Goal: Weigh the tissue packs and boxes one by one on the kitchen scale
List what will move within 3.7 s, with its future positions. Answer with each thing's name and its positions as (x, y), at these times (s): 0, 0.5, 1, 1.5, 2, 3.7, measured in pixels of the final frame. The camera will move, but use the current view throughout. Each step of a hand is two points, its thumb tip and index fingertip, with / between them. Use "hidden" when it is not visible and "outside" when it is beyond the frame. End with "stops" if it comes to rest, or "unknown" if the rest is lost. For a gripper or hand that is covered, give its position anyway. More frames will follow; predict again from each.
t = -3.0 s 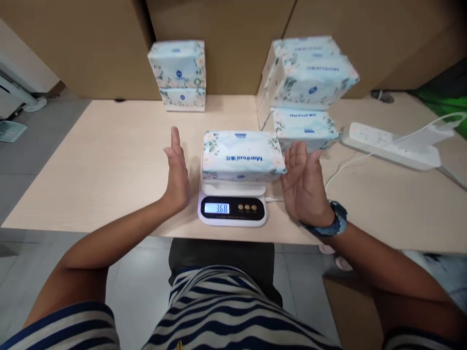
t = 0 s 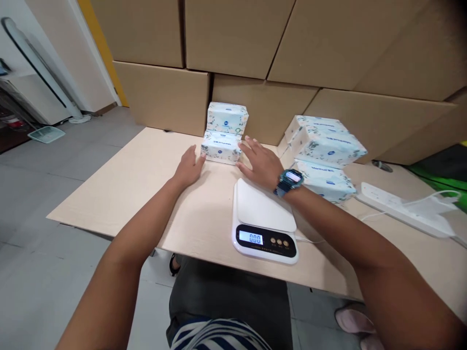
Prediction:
floral Manhua tissue pack: (326, 182) (326, 182) (340, 154) (282, 183) (272, 188) (282, 187)
left hand: (206, 151)/(195, 144) (266, 147)/(258, 140) (345, 106)/(371, 122) (240, 148)/(260, 173) (225, 156)/(239, 186) (242, 163)/(242, 169)

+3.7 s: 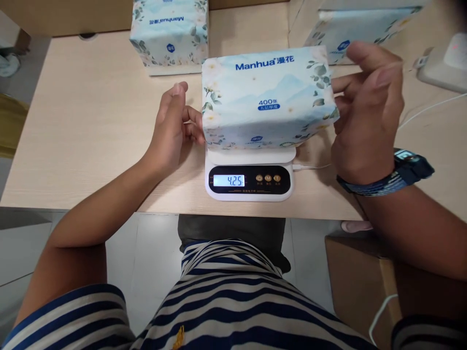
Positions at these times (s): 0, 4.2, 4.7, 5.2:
floral Manhua tissue pack: outside outside hidden (257, 87)
left hand: (184, 67)/(201, 83) outside unknown

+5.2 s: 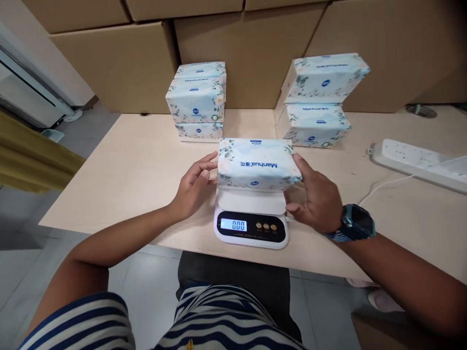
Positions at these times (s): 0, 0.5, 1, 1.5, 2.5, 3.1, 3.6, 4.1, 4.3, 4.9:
left hand: (209, 168)/(219, 167) (210, 178)/(219, 170) (213, 179)/(220, 170) (213, 181)/(220, 170) (216, 183)/(222, 169) (213, 180)/(217, 165) (202, 167)/(212, 159) (203, 178)/(205, 146) (201, 175)/(203, 145) (184, 155)/(192, 132)
right hand: (284, 208)/(294, 151) (269, 193)/(291, 153) (273, 194)/(292, 155) (274, 194)/(294, 154) (275, 192)/(292, 155) (282, 193)/(298, 153) (309, 196)/(299, 151) (334, 167)/(299, 157) (327, 167)/(299, 158) (342, 156)/(313, 153)

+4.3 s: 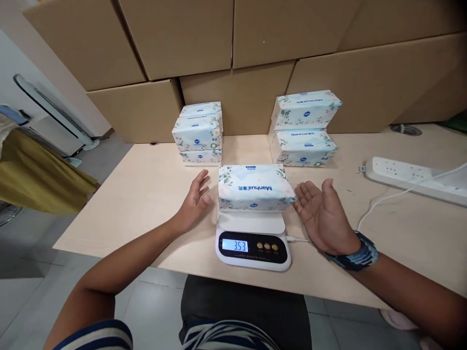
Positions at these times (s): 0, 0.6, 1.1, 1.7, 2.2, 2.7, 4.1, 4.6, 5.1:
floral Manhua tissue pack: (255, 187) (255, 187) (255, 187) (234, 178) (181, 172) (194, 175) (196, 166) stops
left hand: (205, 198)/(207, 170) (190, 181)/(197, 159) (192, 181)/(197, 165) (206, 223)/(200, 163) (158, 156)/(171, 168) (183, 167)/(179, 162) (182, 169)/(168, 152) (291, 121)/(267, 124) unknown
right hand: (326, 186)/(300, 178) (335, 176)/(311, 173) (325, 175)/(304, 173) (268, 195)/(263, 158) (197, 156)/(197, 150) (209, 176)/(207, 167) (279, 150)/(292, 134) unknown

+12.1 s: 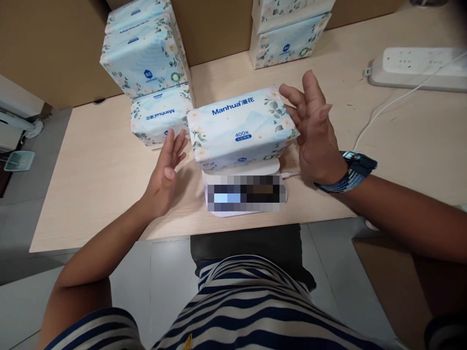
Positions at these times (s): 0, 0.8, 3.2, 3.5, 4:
floral Manhua tissue pack: (242, 129) hidden (134, 83) stops
floral Manhua tissue pack: (292, 12) (292, 12) (272, 113) (248, 142) (246, 135)

